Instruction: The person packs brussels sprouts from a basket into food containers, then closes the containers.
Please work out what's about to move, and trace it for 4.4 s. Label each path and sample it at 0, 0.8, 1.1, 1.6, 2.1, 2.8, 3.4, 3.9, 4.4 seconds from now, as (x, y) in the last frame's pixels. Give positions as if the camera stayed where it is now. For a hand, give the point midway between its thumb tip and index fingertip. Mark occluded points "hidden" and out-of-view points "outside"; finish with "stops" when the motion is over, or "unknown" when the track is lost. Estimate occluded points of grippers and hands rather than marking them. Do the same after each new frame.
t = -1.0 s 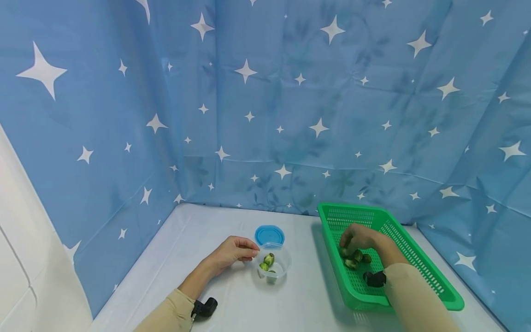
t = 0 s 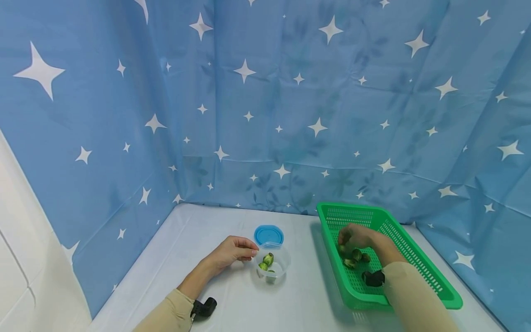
dark green brussels sprout: (343, 249) (340, 237) (338, 226) (342, 200) (336, 190) (320, 183) (307, 184) (298, 189) (291, 195)
right hand: (346, 249) (342, 236) (340, 224) (344, 199) (339, 191) (324, 185) (310, 186) (302, 192) (295, 198)

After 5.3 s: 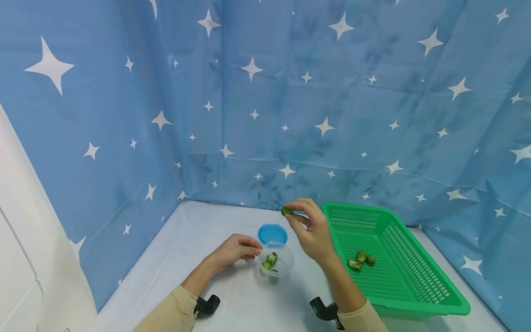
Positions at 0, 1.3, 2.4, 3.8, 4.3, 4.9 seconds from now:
dark green brussels sprout: (287, 211) (278, 225) (274, 236) (275, 252) (275, 258) (275, 264)
right hand: (290, 214) (279, 227) (277, 238) (277, 253) (277, 259) (276, 263)

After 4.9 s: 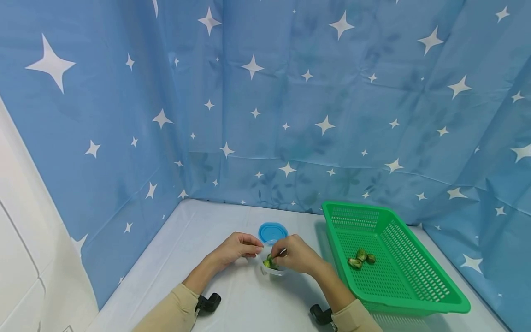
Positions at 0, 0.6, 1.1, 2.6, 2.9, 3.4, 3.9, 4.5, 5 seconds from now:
right hand: (277, 262) (277, 260) (277, 260) (272, 248) (274, 244) (282, 235) (289, 224) (296, 214) (307, 207)

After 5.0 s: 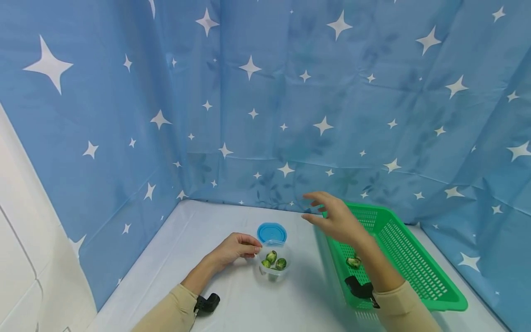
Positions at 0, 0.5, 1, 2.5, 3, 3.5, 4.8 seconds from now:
right hand: (306, 207) (320, 202) (334, 203) (347, 219) (353, 242) (356, 255) (357, 261)

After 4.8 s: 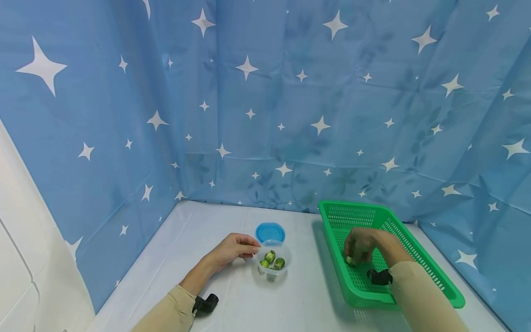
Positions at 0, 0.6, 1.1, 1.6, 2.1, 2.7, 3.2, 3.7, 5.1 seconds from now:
pale green brussels sprout: (351, 260) (345, 241) (345, 235) (344, 227) (340, 218) (334, 205) (329, 195) (321, 190) (295, 192)
right hand: (355, 260) (349, 243) (347, 236) (347, 225) (342, 215) (337, 203) (334, 194) (327, 189) (301, 192)

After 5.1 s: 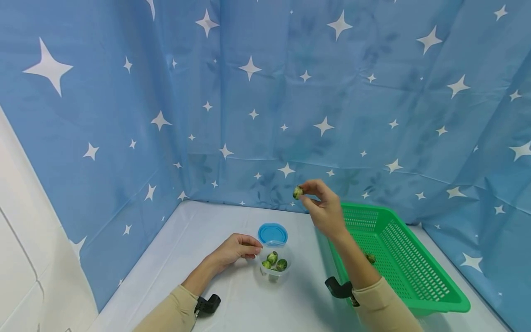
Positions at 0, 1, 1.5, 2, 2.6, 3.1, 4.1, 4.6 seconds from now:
pale green brussels sprout: (298, 193) (285, 204) (281, 213) (280, 218) (277, 227) (275, 237) (273, 249) (272, 256)
right hand: (304, 193) (291, 204) (287, 213) (286, 219) (282, 227) (279, 236) (277, 247) (277, 256)

